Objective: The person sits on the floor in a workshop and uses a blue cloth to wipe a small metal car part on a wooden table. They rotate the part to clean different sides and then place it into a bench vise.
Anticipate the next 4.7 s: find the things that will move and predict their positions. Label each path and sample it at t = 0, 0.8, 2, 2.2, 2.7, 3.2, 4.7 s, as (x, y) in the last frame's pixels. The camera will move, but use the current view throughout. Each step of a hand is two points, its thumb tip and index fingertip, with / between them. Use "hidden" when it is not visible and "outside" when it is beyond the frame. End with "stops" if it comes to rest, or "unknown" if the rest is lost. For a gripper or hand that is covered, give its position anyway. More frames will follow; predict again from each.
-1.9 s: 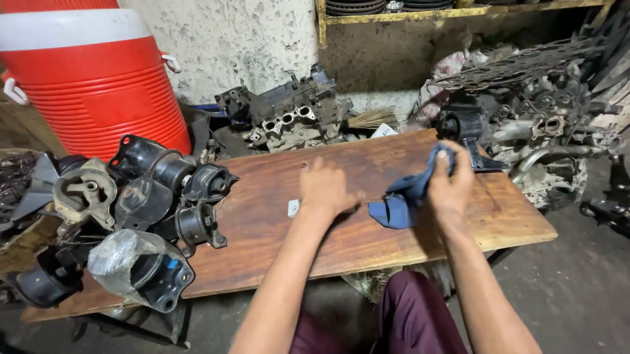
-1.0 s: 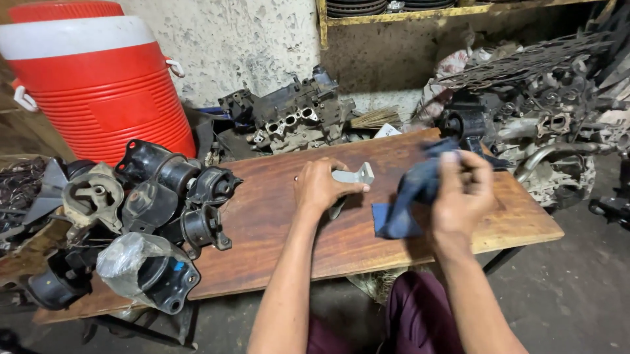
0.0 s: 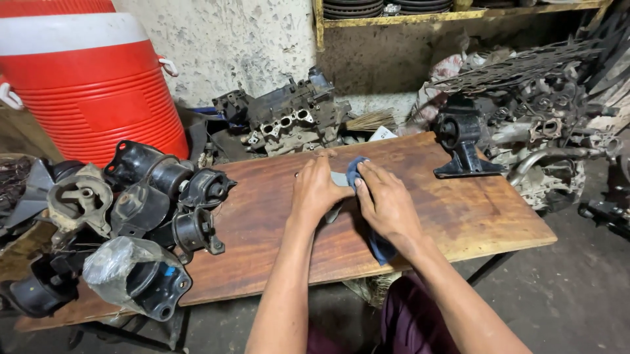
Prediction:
blue cloth: (364, 211) (337, 179) (338, 169) (334, 171) (330, 171) (334, 174) (366, 219)
small silver metal engine mount: (339, 185) (322, 183) (321, 181) (320, 182) (317, 183) (319, 184) (310, 193)
left hand: (362, 190)/(334, 158) (338, 188)/(324, 173) (327, 177)/(327, 175) (324, 180)/(324, 173) (326, 182)/(317, 172) (327, 180)/(322, 173) (311, 167)/(299, 175)
right hand: (357, 183)/(356, 167) (331, 195)/(340, 170) (324, 179)/(340, 158) (321, 183)/(339, 159) (319, 192)/(333, 165) (323, 183)/(335, 158) (378, 195)/(376, 190)

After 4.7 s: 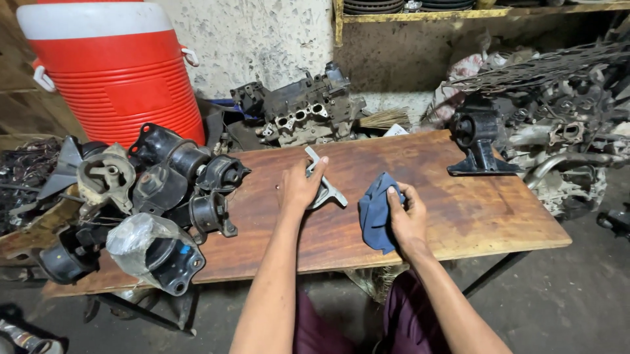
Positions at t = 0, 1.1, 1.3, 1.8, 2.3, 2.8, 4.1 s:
blue cloth: (378, 212) (381, 213) (393, 202) (366, 199) (370, 221) (371, 220) (355, 169)
small silver metal engine mount: (323, 185) (340, 176) (338, 179) (336, 181) (344, 188) (342, 188) (339, 181)
left hand: (325, 159)/(313, 167) (346, 191)/(331, 167) (347, 192)/(335, 173) (353, 193)/(340, 172) (357, 215)/(343, 171) (360, 210)/(336, 177) (344, 203)/(331, 171)
right hand: (391, 189)/(389, 184) (400, 188)/(397, 182) (404, 175)/(402, 168) (355, 163)/(359, 158) (363, 203)/(362, 193) (362, 195)/(362, 188) (353, 181)/(348, 169)

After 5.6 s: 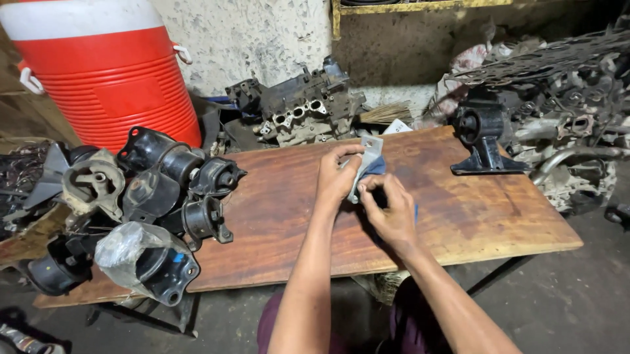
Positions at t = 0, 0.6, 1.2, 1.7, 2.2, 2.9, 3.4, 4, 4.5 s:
blue cloth: (374, 169) (373, 209) (361, 179) (370, 207) (364, 171) (362, 173) (362, 172) (360, 176) (370, 210)
left hand: (359, 158)/(365, 149) (362, 157)/(366, 150) (358, 153)/(361, 147) (352, 153)/(356, 146) (344, 152)/(349, 148) (348, 146)/(352, 145) (351, 145)/(356, 143) (346, 147)/(351, 144) (347, 149)/(353, 145)
right hand: (363, 189)/(369, 191) (368, 174)/(370, 173) (361, 186)/(358, 181) (370, 168)/(369, 170) (362, 168)/(362, 165) (356, 181)/(354, 179) (369, 175)/(365, 171) (356, 188)/(359, 175) (358, 174)/(361, 170)

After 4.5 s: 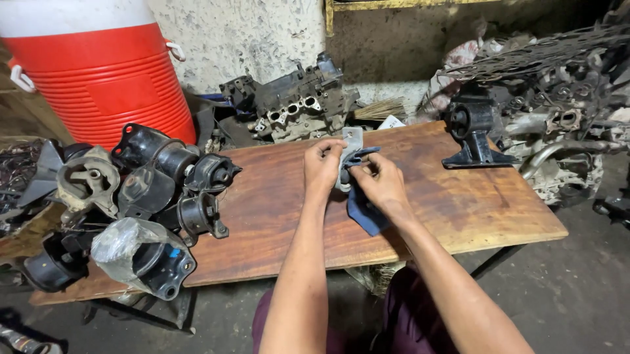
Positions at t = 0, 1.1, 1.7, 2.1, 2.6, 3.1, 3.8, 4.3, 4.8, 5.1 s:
blue cloth: (363, 205) (361, 200) (354, 194) (365, 200) (360, 217) (358, 215) (357, 216) (351, 212) (358, 216) (354, 224)
left hand: (341, 145)/(346, 141) (332, 146)/(339, 143) (326, 149)/(333, 146) (334, 149)/(341, 145) (332, 145)/(340, 144) (331, 142)/(338, 141) (335, 140)/(341, 140) (341, 139)/(345, 140) (337, 140)/(343, 142) (335, 142)/(341, 143)
right hand: (351, 169)/(354, 165) (357, 171)/(350, 161) (352, 180)/(348, 169) (369, 174)/(370, 168) (362, 187)/(353, 175) (351, 183)/(366, 162) (353, 187)/(348, 180) (351, 185)/(341, 176) (360, 188)/(358, 180) (351, 190)/(344, 181)

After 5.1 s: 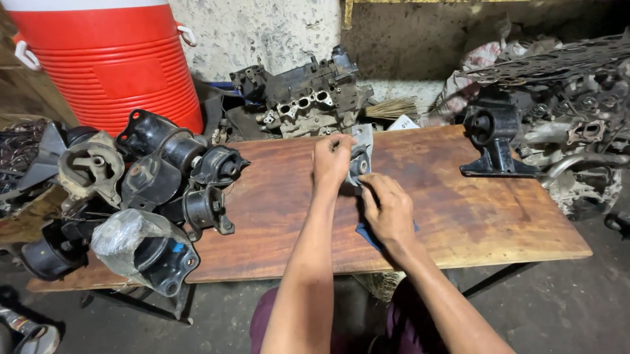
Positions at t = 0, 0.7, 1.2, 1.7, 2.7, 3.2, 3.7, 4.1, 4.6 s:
blue cloth: (366, 224) (363, 214) (367, 215) (377, 208) (366, 213) (366, 210) (365, 217) (363, 214) (373, 206)
small silver metal engine mount: (359, 160) (371, 157) (372, 159) (369, 160) (368, 154) (375, 152) (372, 156) (368, 155) (363, 153)
left hand: (352, 138)/(357, 139) (363, 138)/(370, 141) (365, 135)/(371, 138) (364, 137)/(369, 140) (354, 135)/(369, 141) (361, 133)/(376, 139) (359, 134)/(372, 139) (353, 134)/(368, 138) (347, 132)/(362, 136)
right hand: (365, 189)/(359, 179) (372, 185)/(362, 176) (378, 190)/(372, 181) (395, 174)/(392, 168) (372, 168)/(376, 161) (372, 175)/(380, 160) (372, 184)/(365, 177) (364, 185)/(361, 174) (372, 152)/(374, 147)

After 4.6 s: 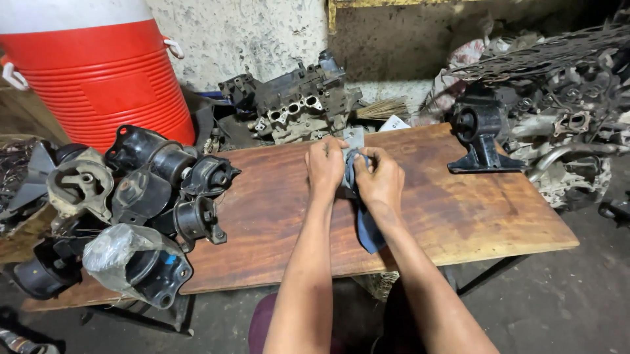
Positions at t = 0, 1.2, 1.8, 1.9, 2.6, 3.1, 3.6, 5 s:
small silver metal engine mount: (351, 158) (351, 154) (348, 169) (347, 168) (350, 164) (351, 170) (352, 170) (363, 164)
left hand: (334, 139)/(349, 142) (335, 142)/(347, 145) (331, 141)/(345, 142) (329, 141)/(344, 142) (334, 140)/(346, 150) (341, 137)/(349, 151) (342, 139)/(348, 152) (347, 143)/(361, 147)
right hand: (359, 157)/(361, 152) (353, 176)/(347, 165) (363, 156)/(360, 146) (358, 156)/(355, 147) (362, 150)/(359, 141) (363, 151)/(357, 141) (363, 153)/(357, 143) (373, 183)/(369, 175)

